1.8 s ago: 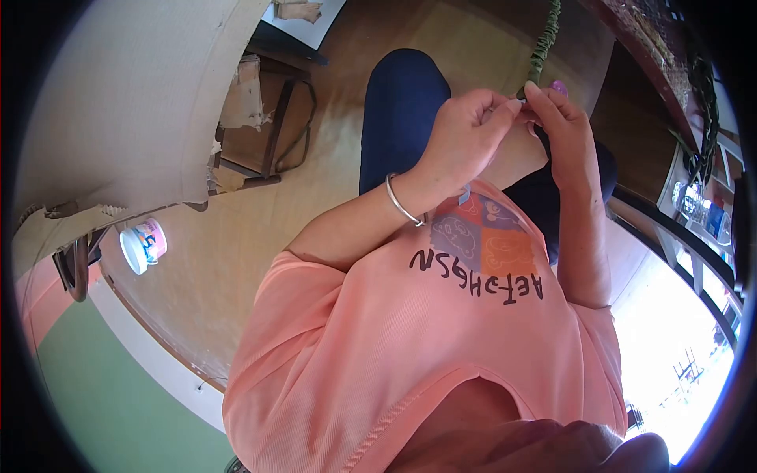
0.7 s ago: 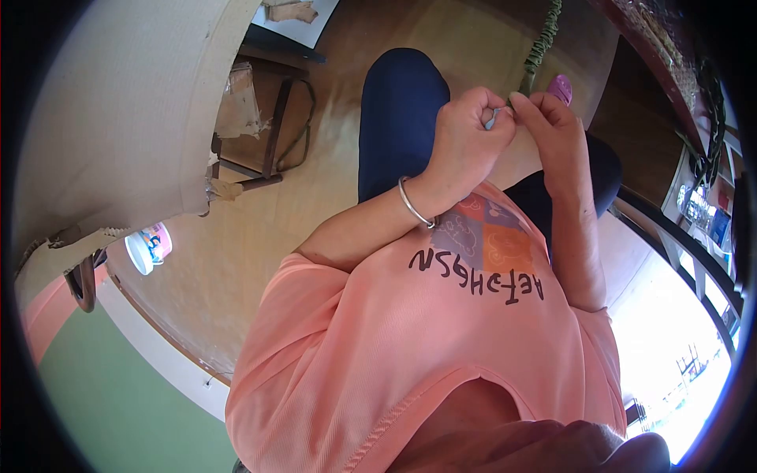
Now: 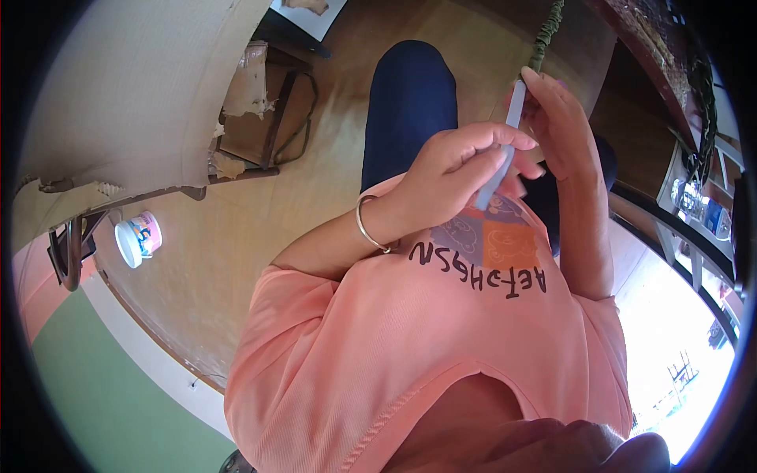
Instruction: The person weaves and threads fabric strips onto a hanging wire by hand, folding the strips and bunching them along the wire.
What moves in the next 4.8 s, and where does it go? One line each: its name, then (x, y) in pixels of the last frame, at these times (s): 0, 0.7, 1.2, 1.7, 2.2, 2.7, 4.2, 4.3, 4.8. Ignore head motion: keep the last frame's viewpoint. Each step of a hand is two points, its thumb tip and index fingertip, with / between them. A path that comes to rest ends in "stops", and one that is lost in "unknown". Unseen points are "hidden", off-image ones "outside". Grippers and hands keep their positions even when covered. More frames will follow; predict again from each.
green fabric tube: (545, 38) (559, 30) (549, 18) (429, 158) (406, 157) (377, 168) (377, 176) (385, 156) (420, 139)
light blue elastic strip: (506, 140) (517, 97) (445, 146) (300, 323) hidden hidden hidden hidden (487, 62)
left hand: (503, 162)/(526, 140) (511, 130)/(551, 115) (370, 246)/(402, 253) (286, 357)/(311, 351) (274, 345)/(297, 341) (271, 315)/(291, 325) (281, 296)/(304, 298) (280, 289)/(304, 292) (432, 37)/(451, 49)
right hand: (529, 76)/(513, 93) (543, 85)/(524, 98) (524, 68)/(501, 84) (400, 191)/(378, 196) (440, 89)/(393, 122) (410, 98)/(378, 118) (426, 94)/(393, 117) (458, 67)/(421, 85) (431, 122)/(428, 143)

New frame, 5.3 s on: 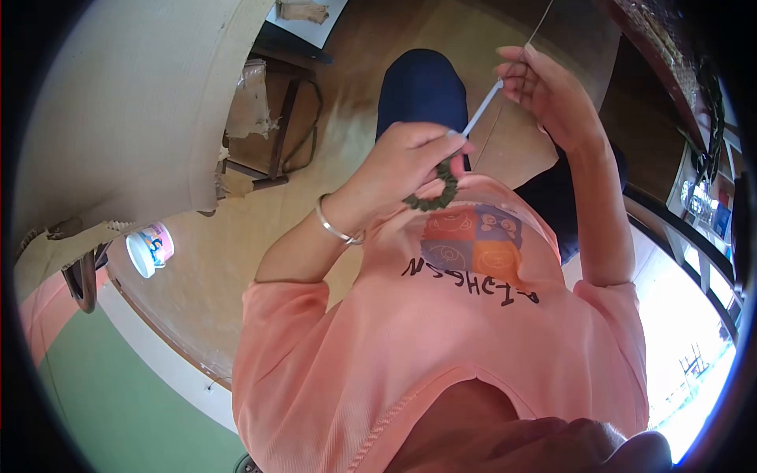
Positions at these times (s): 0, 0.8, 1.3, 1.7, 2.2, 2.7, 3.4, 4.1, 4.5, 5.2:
green fabric tube: (445, 194) hidden hidden hidden (517, 113) (515, 210) (556, 143) (550, 130) (537, 172) (547, 154)
light blue elastic strip: (481, 109) (526, 93) (540, 98) (542, 107) (520, 59) (568, 129) (570, 120) (573, 111) (597, 154) (586, 146)
left hand: (457, 135)/(468, 151) (510, 98)/(512, 92) (515, 92)/(524, 89) (524, 110)/(532, 103) (527, 70)/(531, 51) (541, 161)/(544, 107) (547, 120)/(570, 37) (573, 150)/(558, 137) (563, 202)/(546, 209) (563, 174)/(546, 184)
right hand: (526, 59)/(504, 67) (540, 55)/(531, 78) (545, 62)/(541, 88) (549, 75)/(547, 99) (562, 74)/(558, 93) (588, 84)/(569, 90) (563, 104)/(554, 110) (602, 91)/(585, 108) (643, 125)/(626, 139) (595, 145)/(582, 153)

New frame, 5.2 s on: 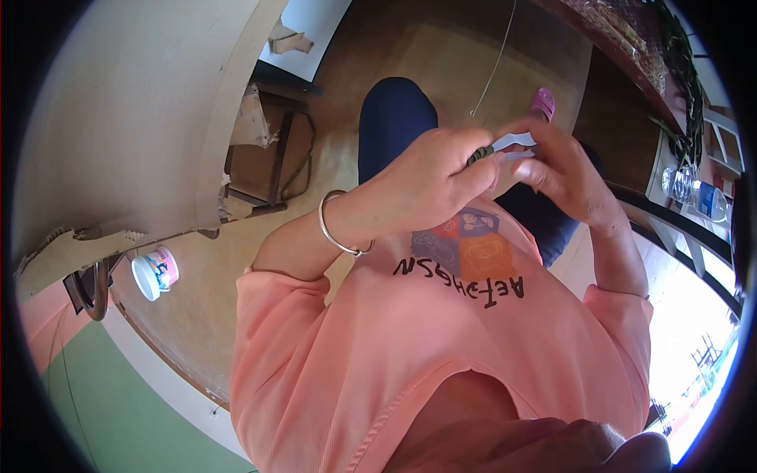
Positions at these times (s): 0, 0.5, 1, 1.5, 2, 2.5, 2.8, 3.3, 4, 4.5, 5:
green fabric tube: (479, 155) (462, 221) (497, 202) hidden hidden hidden hidden hidden hidden hidden hidden
light blue elastic strip: (515, 142) (496, 213) (525, 209) hidden hidden hidden hidden hidden hidden hidden hidden
green fabric tube: hidden hidden hidden hidden hidden (681, 57) (624, 47) (547, 107) (504, 105) (522, 105) (508, 95)
left hand: (494, 169)/(483, 181) (476, 236)/(486, 228) (504, 208)/(499, 202) (498, 54)/(511, 42) (490, 59)/(501, 57) (497, 63)/(509, 64) (553, 68)/(563, 68) (535, 95)/(538, 78) (494, 112)/(490, 107) (487, 93)/(487, 90) outside
right hand: (520, 138)/(515, 149) (517, 218)/(520, 220) (538, 204)/(537, 208) unknown

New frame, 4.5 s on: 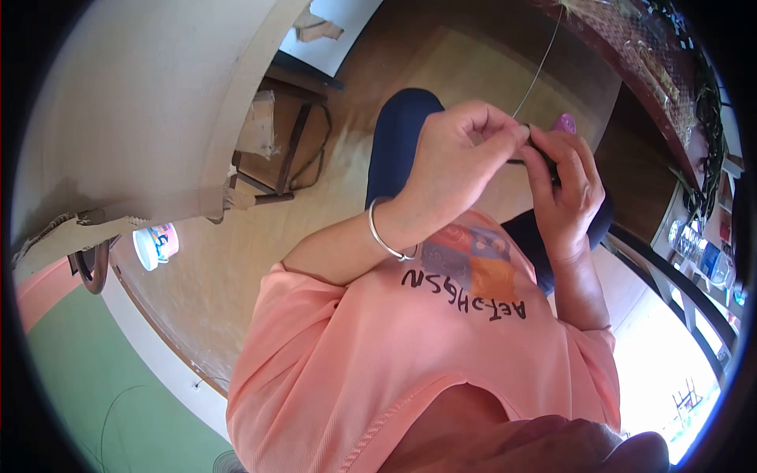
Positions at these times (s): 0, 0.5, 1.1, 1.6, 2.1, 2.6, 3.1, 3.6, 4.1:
green fabric tube: (546, 161) (534, 137) (543, 111) (563, 154) (550, 195) (545, 190) (544, 185) (542, 172) (545, 173)
small green fabric piece: hidden hidden hidden (584, 97) (575, 139) (562, 118) (566, 130) (567, 133) (563, 126)
left hand: (514, 143)/(514, 138) outside outside (572, 102)/(581, 100) (564, 137)/(573, 136) (550, 111)/(553, 109) (552, 124)/(557, 126) (559, 138)/(558, 132) (556, 138)/(561, 125)
right hand: (529, 149)/(532, 135) (551, 137)/(553, 131) (564, 116)/(564, 110) (586, 120)/(579, 114) (592, 148)/(578, 151) (578, 145)/(567, 145) (569, 146)/(561, 143) (565, 149)/(560, 141) (563, 153)/(572, 125)

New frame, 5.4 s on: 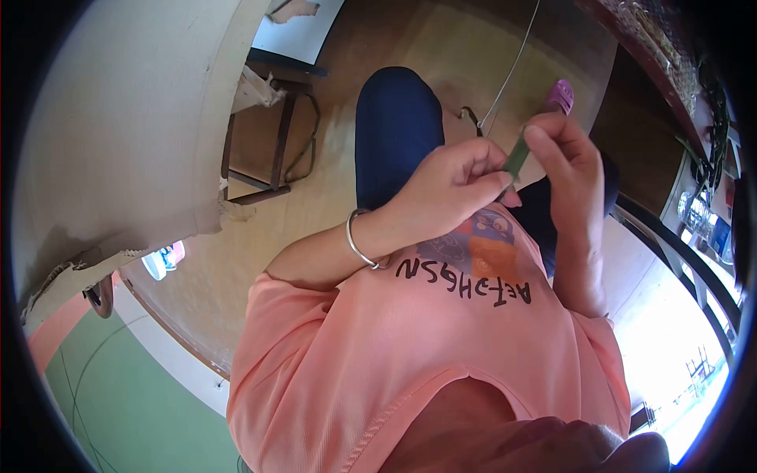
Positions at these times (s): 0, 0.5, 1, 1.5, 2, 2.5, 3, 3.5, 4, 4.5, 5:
green fabric tube: (515, 163) (465, 132) (475, 130) (492, 130) (514, 108) (523, 42) (529, 41) (523, 94) (529, 45) (532, 63) (537, 47)
left hand: (506, 173)/(508, 168) (458, 142)/(464, 138) (468, 140)/(470, 135) (487, 140)/(490, 133) (546, 23)/(542, 21) (513, 83)/(520, 96) (525, 70)/(534, 85) (545, 11)/(550, 28) (537, 71)/(534, 93) (525, 54)/(517, 78) (536, 56)/(536, 69)
right hand: (526, 136)/(524, 132) (508, 80)/(501, 75) (511, 79)/(501, 73) (520, 87)/(509, 81) (548, 50)/(532, 57) outside outside/(523, 3) (540, 56)/(531, 76) (556, 25)/(540, 36) (536, 59)/(525, 65) (529, 103)/(519, 110)

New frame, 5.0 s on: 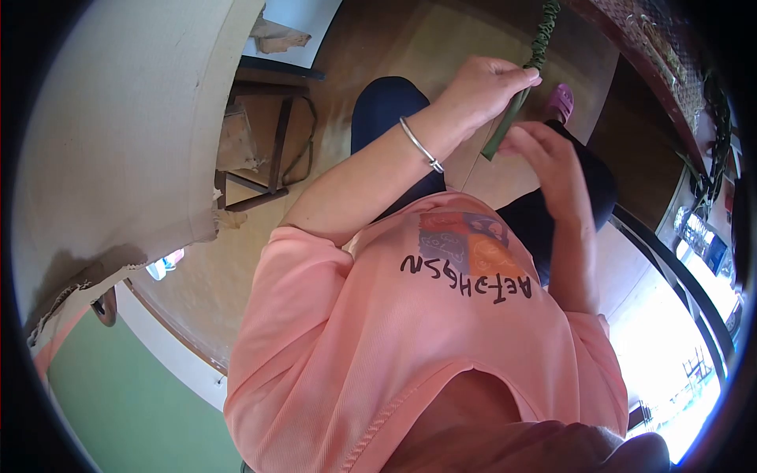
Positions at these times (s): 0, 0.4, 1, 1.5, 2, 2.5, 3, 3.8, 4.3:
green fabric tube: (535, 65) (543, 62) (551, 43) (547, 35) (546, 35) (553, 34) (546, 72) (541, 70) (538, 69)
light blue elastic strip: hidden hidden hidden hidden hidden hidden (494, 148) (505, 159) (496, 163)
left hand: (533, 76)/(533, 88) (509, 110)/(499, 117) (509, 23)/(506, 35) unknown
right hand: (523, 126)/(512, 131) (535, 90)/(523, 99) (540, 107)/(525, 112) (537, 107)/(522, 112) (534, 105)/(519, 109) (537, 102)/(519, 106) (538, 99)/(516, 100) unknown

